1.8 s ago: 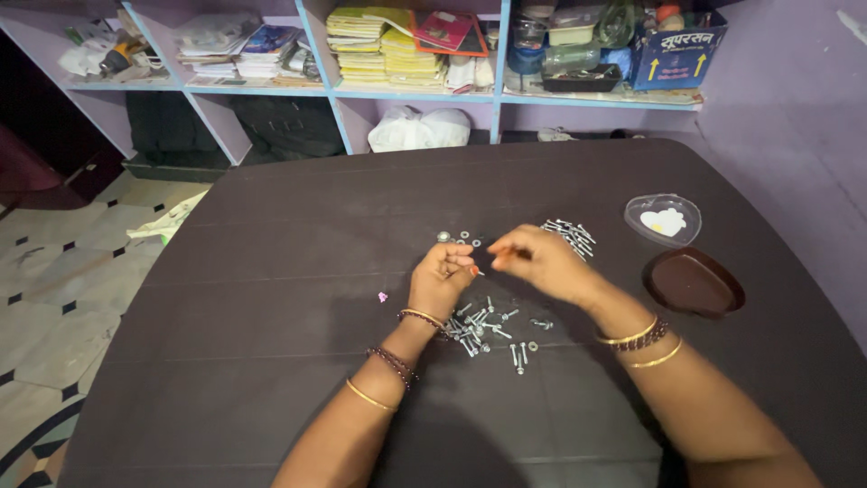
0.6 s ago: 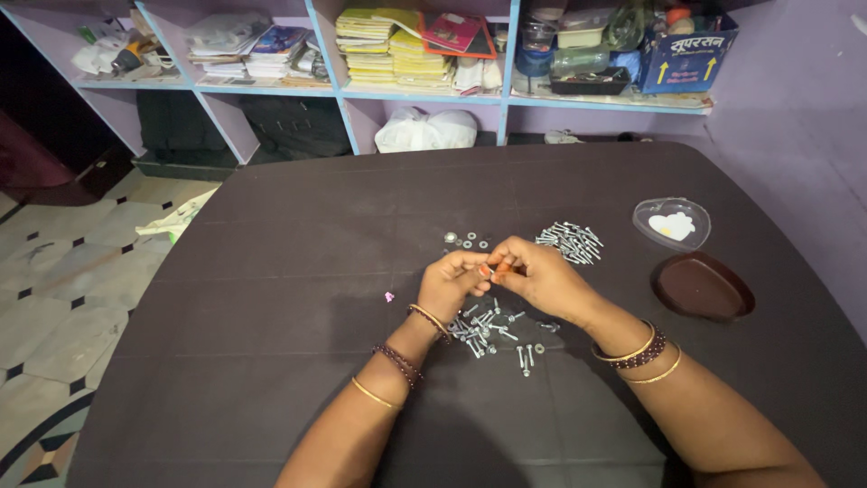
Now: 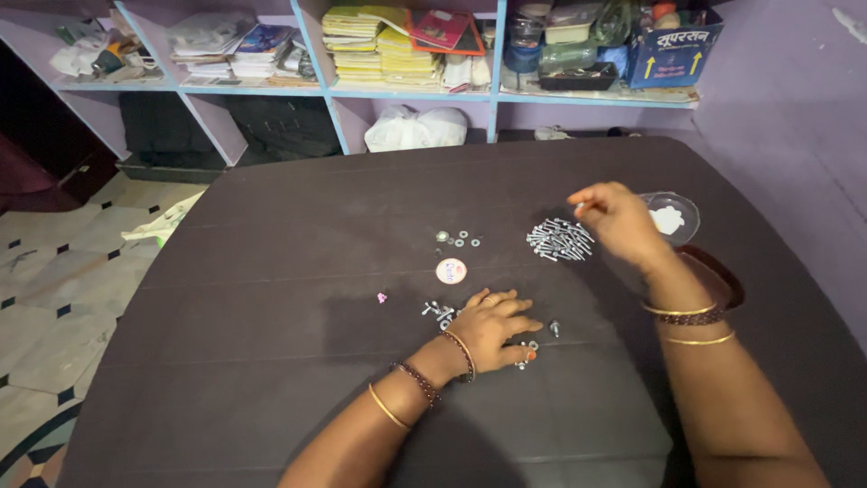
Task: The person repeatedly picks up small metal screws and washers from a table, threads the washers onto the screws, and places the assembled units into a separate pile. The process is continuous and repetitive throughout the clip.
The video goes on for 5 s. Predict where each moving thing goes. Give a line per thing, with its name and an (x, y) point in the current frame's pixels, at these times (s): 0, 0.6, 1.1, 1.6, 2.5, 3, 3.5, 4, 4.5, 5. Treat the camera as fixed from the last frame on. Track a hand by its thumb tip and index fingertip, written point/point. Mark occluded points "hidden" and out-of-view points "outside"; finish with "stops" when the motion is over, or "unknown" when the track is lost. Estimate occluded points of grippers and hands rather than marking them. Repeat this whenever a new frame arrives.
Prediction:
small silver screw: (580, 205) (603, 212) (583, 220) (568, 220) hidden hidden hidden hidden hidden hidden
small silver screw: (554, 329) (554, 329) hidden hidden (464, 263) (511, 280) (510, 284) (508, 285) (505, 292) (499, 293)
left hand: (531, 359)/(539, 326) (540, 359)/(561, 310) (524, 343)/(546, 332) (492, 302)/(503, 286) (480, 290)/(461, 241) (492, 288)/(492, 279) (487, 292)/(494, 286) (492, 295)/(496, 286) (493, 299)/(497, 290) (490, 298)/(493, 293)
right hand: (581, 209)/(573, 200) (604, 215)/(597, 206) (586, 224)/(583, 213) (575, 227)/(570, 217) (494, 293)/(470, 272) (509, 295)/(511, 287) (510, 298)/(513, 294) (511, 291)/(506, 296) (511, 296)/(511, 304) (505, 302)/(508, 298)

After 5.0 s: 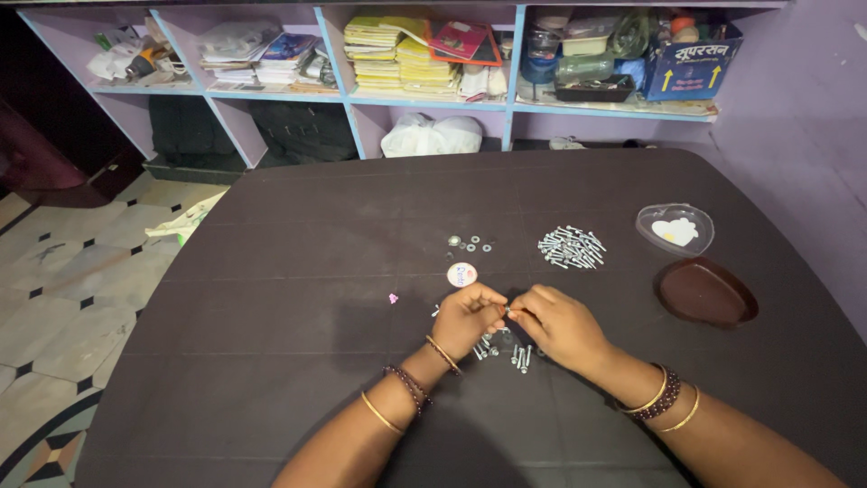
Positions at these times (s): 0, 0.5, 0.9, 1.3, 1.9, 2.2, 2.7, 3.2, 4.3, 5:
small silver screw: (507, 309) (506, 312) (503, 306) (501, 302) (493, 297) (458, 281) (494, 294) (496, 309) (590, 243) hidden
small metal washer: hidden hidden (512, 307) (548, 263) (498, 239) stops
left hand: (498, 309)/(502, 303) (499, 310)/(495, 295) (500, 305)/(490, 309) (495, 310)/(490, 305) (491, 306)/(489, 294) (459, 280)/(456, 274) (495, 301)/(493, 291) (488, 296)/(492, 295) (458, 294)/(464, 289) (486, 317)/(485, 313)
right hand: (514, 314)/(517, 309) (510, 320)/(506, 309) (520, 318)/(516, 310) (556, 270)/(549, 260) (506, 244)/(500, 234) (491, 243)/(498, 233) (505, 307)/(511, 298) (498, 314)/(503, 304) (589, 243)/(591, 241) (511, 312)/(497, 300)

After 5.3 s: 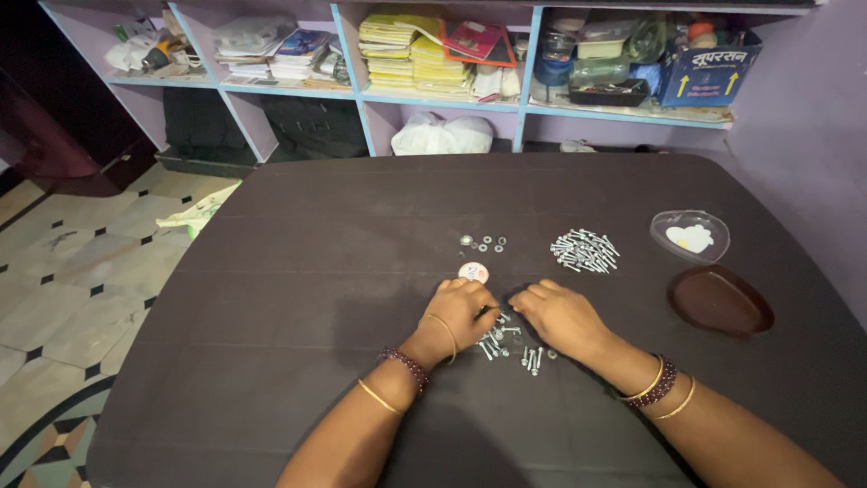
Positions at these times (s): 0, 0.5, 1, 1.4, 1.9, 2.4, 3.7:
small silver screw: (515, 303) (514, 302) (508, 294) (580, 256) (610, 240) (603, 253) hidden
small silver screw: hidden hidden hidden hidden (463, 300) (485, 298) (513, 289)
left hand: (495, 314)/(492, 310) (512, 311)/(514, 299) (508, 298)/(502, 287) (463, 288)/(463, 279) (457, 310)/(458, 297) (485, 302)/(484, 296) (508, 298)/(506, 291)
right hand: (520, 310)/(517, 303) (515, 306)/(522, 299) (519, 300)/(518, 296) (585, 255)/(585, 253) (612, 240)/(616, 240) (607, 256)/(608, 255) (520, 303)/(514, 282)

